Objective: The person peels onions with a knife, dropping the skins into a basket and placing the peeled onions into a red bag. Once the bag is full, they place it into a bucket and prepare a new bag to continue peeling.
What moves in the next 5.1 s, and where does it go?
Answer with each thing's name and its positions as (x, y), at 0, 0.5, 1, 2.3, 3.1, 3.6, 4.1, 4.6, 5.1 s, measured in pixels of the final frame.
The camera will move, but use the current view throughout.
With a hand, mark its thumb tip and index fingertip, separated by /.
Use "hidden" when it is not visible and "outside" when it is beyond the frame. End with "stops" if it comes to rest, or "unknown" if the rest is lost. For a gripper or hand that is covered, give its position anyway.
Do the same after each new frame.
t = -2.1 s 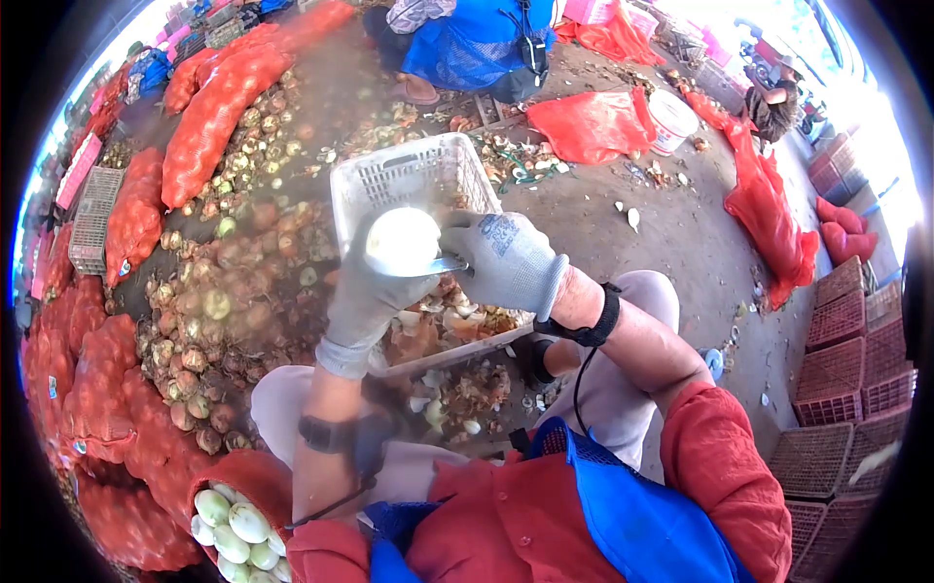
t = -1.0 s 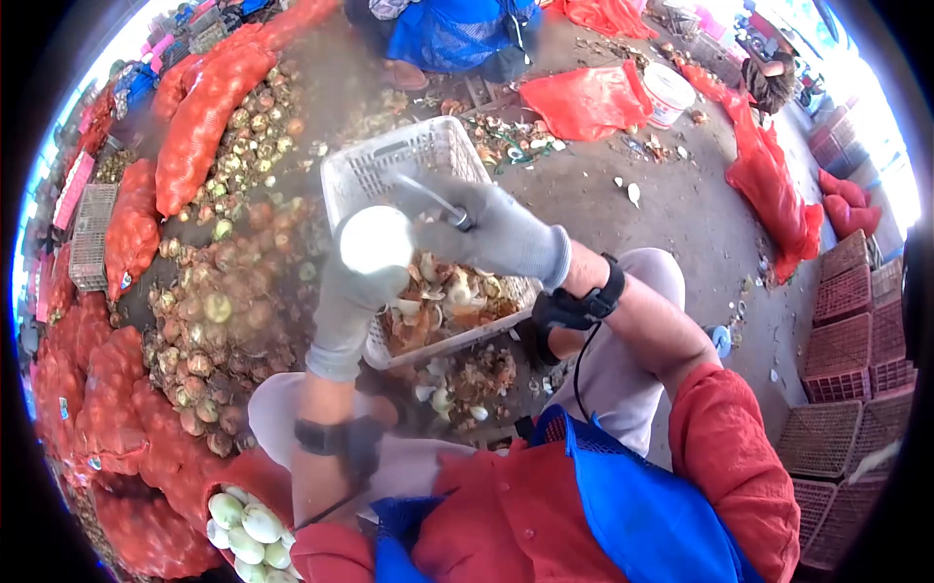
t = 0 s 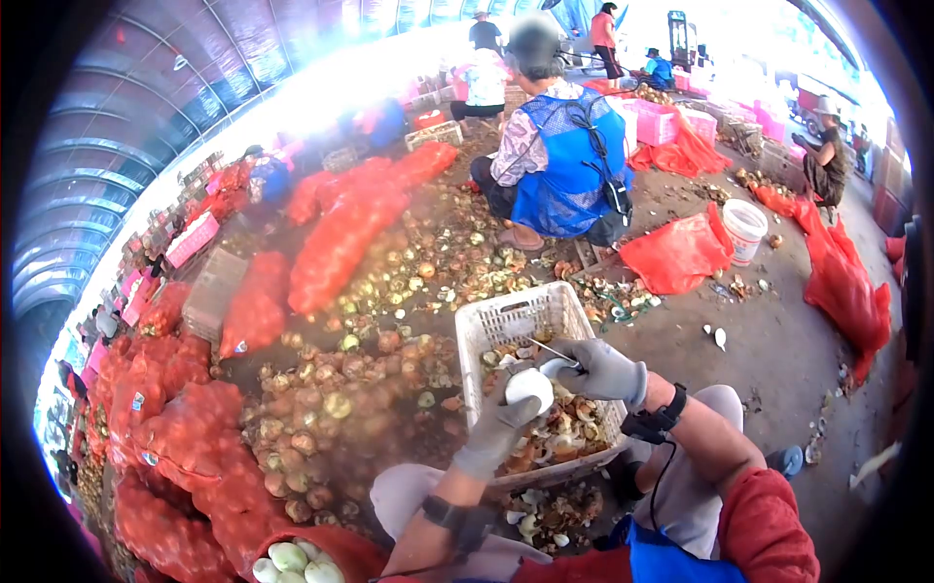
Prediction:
small peeled white onion: (528, 391) (517, 361) (529, 372) (254, 552) hidden hidden hidden hidden hidden
large onion: hidden hidden hidden hidden hidden hidden hidden (397, 333) (518, 317)
curved peeling knife: (563, 359) (569, 325) (559, 362) (529, 347) (541, 353) (524, 340) (526, 344) (498, 344) (548, 318)
left hand: (539, 393)/(533, 362) (494, 358)/(513, 341) (538, 381)/(526, 348) (262, 548)/(242, 537) (373, 443)/(364, 437) (337, 395)/(319, 385) (353, 408)/(329, 400) (386, 336)/(393, 313) (505, 338)/(502, 316)
right hand: (563, 370)/(540, 358) (558, 350)/(543, 342) (555, 376)/(543, 345) (521, 368)/(511, 355) (536, 371)/(522, 358) (521, 349)/(513, 340) (524, 353)/(514, 342) (490, 361)/(480, 337) (527, 332)/(524, 305)

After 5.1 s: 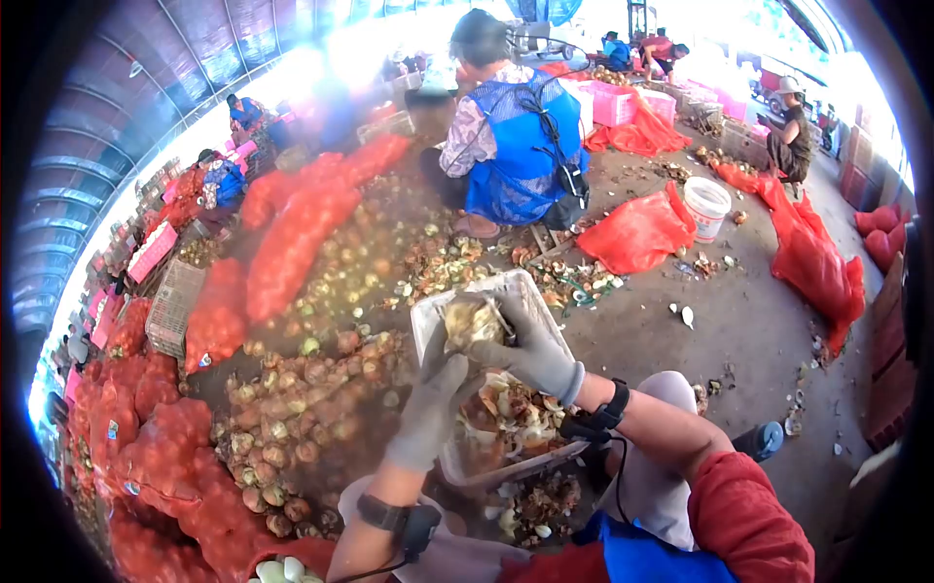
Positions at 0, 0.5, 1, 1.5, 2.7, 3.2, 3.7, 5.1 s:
large onion: (471, 322) (433, 360) (457, 379) (458, 363) (482, 369) (466, 352) (461, 356) (474, 380)
curved peeling knife: (504, 321) (488, 346) (496, 380) (488, 379) (524, 294) (521, 335) (482, 362) (481, 386)
left hand: (457, 348)/(455, 320) (410, 349)/(440, 319) (429, 368)/(454, 348) (424, 356)/(451, 336) (473, 378)/(477, 343) (437, 359)/(460, 339) (454, 356)/(469, 339) (489, 393)/(475, 363)
right hand: (481, 337)/(477, 308) (490, 357)/(486, 360) (495, 389)/(506, 413) (483, 382)/(478, 418) (519, 310)/(512, 339) (536, 314)/(526, 330) (492, 370)/(488, 324) (504, 386)/(490, 354)

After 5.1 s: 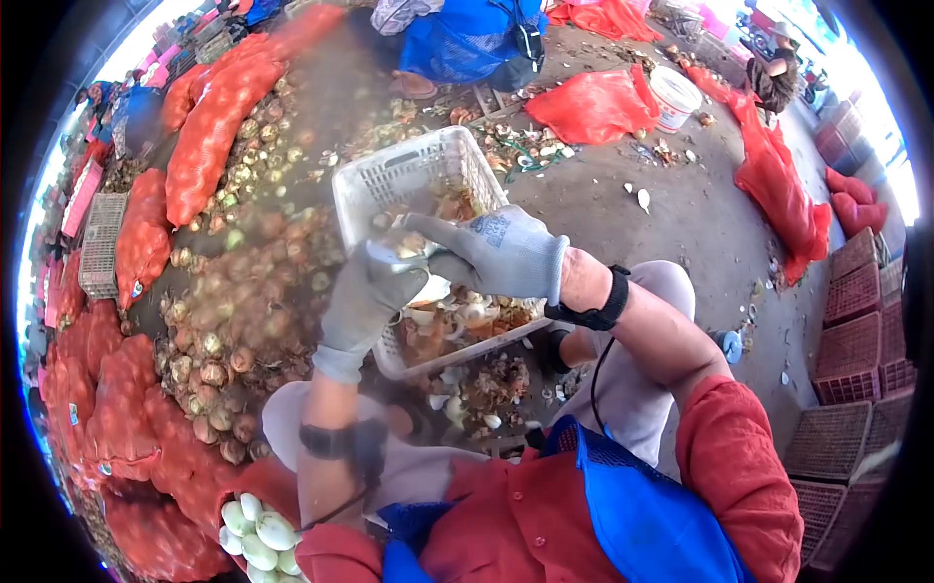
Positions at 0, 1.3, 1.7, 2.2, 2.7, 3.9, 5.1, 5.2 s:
large onion: (400, 254) (387, 225) (379, 241) (372, 238) (396, 251) (379, 240) (363, 233) (367, 233)
curved peeling knife: (407, 261) hidden (404, 170) (443, 242) (442, 264) (400, 230) (510, 111) (483, 162)
left hand: (418, 270)/(401, 231) (418, 265)/(399, 223) (346, 250)/(385, 198) (376, 258)/(375, 206) (429, 278)/(390, 212) (412, 253)/(373, 201) (330, 258)/(362, 192) (342, 265)/(362, 194)
right hand: (438, 259)/(418, 218) (450, 219)/(423, 177) (460, 162)/(425, 200) (451, 242)/(432, 216) (463, 255)/(459, 239) (441, 254)/(414, 187) (479, 163)/(468, 145) (458, 187)/(453, 150)

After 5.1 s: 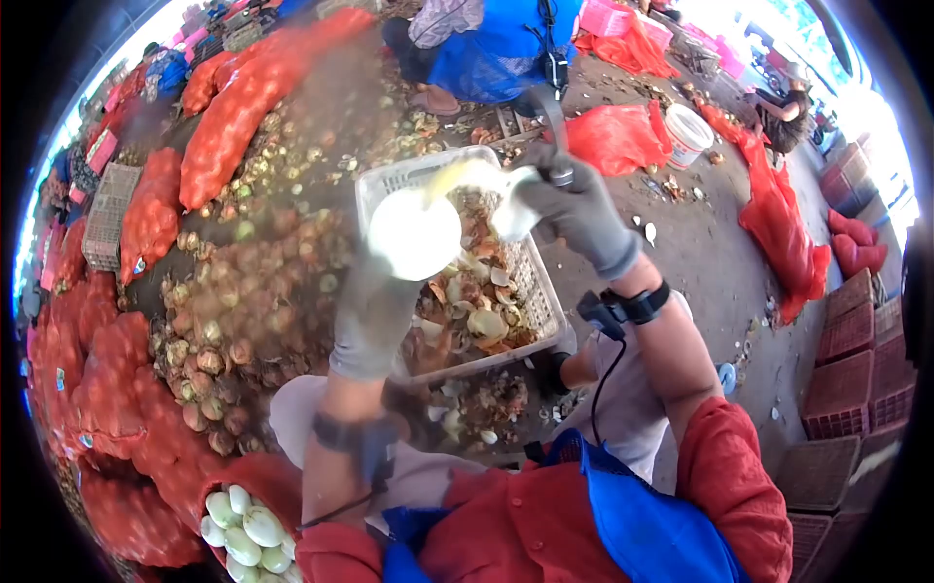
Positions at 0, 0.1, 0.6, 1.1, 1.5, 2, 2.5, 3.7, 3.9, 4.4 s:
large onion: (413, 233) (415, 234) (433, 254) (412, 246) (407, 249) (449, 269) (443, 253) (428, 244) (276, 265) (218, 569)
curved peeling knife: (556, 138) (524, 183) (482, 212) (459, 254) hidden hidden hidden (477, 196) (490, 212) (497, 249)
left hand: (382, 252)/(413, 195) (392, 260)/(412, 197) (440, 284)/(424, 202) (434, 277)/(406, 213) (431, 273)/(391, 211) (465, 286)/(444, 248) (451, 276)/(449, 244) (444, 262)/(407, 206) (315, 290)/(245, 251) (229, 568)/(206, 558)
right hand: (524, 183)/(513, 165) (500, 203)/(496, 168) (464, 268)/(458, 212) (462, 269)/(458, 192) (484, 256)/(474, 184) (501, 209)/(484, 189) (483, 239)/(460, 208) (506, 228)/(488, 200) (495, 237)/(489, 201) (432, 271)/(416, 232)

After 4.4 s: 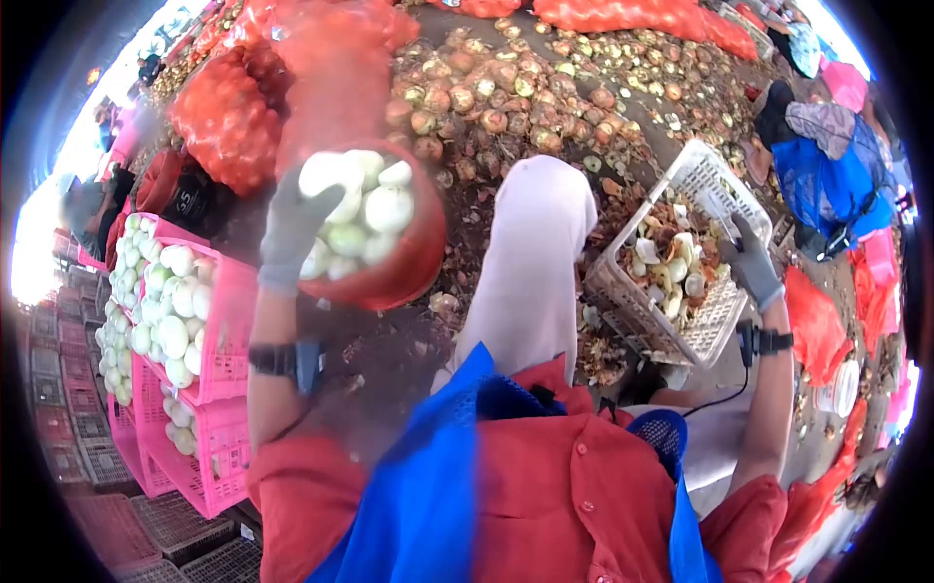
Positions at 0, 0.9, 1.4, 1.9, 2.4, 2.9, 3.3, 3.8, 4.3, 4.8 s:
curved peeling knife: (756, 274) (720, 311) (712, 282) hidden hidden hidden hidden hidden hidden hidden
red mesh bag of peeled onions: (365, 226) (365, 226) (365, 226) (365, 226) (365, 226) (365, 226) (365, 226) (365, 226) (365, 226) (383, 238)
left hand: (341, 186)/(328, 160) (719, 232)/(729, 214) (692, 255)/(692, 246) (704, 260)/(702, 255) (638, 222)/(633, 225) (397, 271)/(391, 282) (370, 311)/(381, 330) (248, 305)/(271, 309) (329, 328)/(326, 319) (337, 342)/(343, 338)
right hand: (724, 236)/(732, 210) (728, 336)/(734, 306) (728, 301)/(724, 289) (687, 279)/(685, 280) (747, 237)/(744, 243) (757, 232)/(758, 231) (753, 294)/(748, 299) (491, 211)/(489, 209) (469, 212)/(474, 216) (493, 238)/(499, 241)

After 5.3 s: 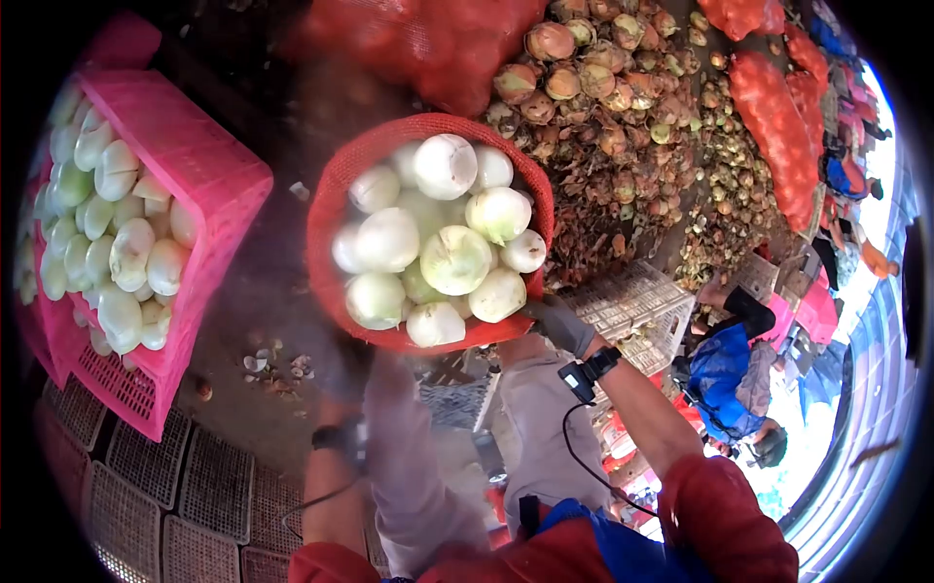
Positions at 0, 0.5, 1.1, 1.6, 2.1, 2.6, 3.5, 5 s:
red mesh bag of peeled onions: (430, 233) (456, 271) (442, 241) (387, 249) (363, 469) hidden (745, 402) (355, 281)
left hand: (334, 313)/(344, 294) (313, 349)/(325, 300) (317, 329)/(310, 288) (510, 283)/(507, 215) (486, 424)/(496, 385) outside (470, 354)/(397, 221) (489, 337)/(505, 312)
right hand: (522, 302)/(513, 300) (611, 318)/(600, 333) (557, 268)/(565, 215) (515, 272)/(493, 261) (654, 453)/(624, 451) unknown

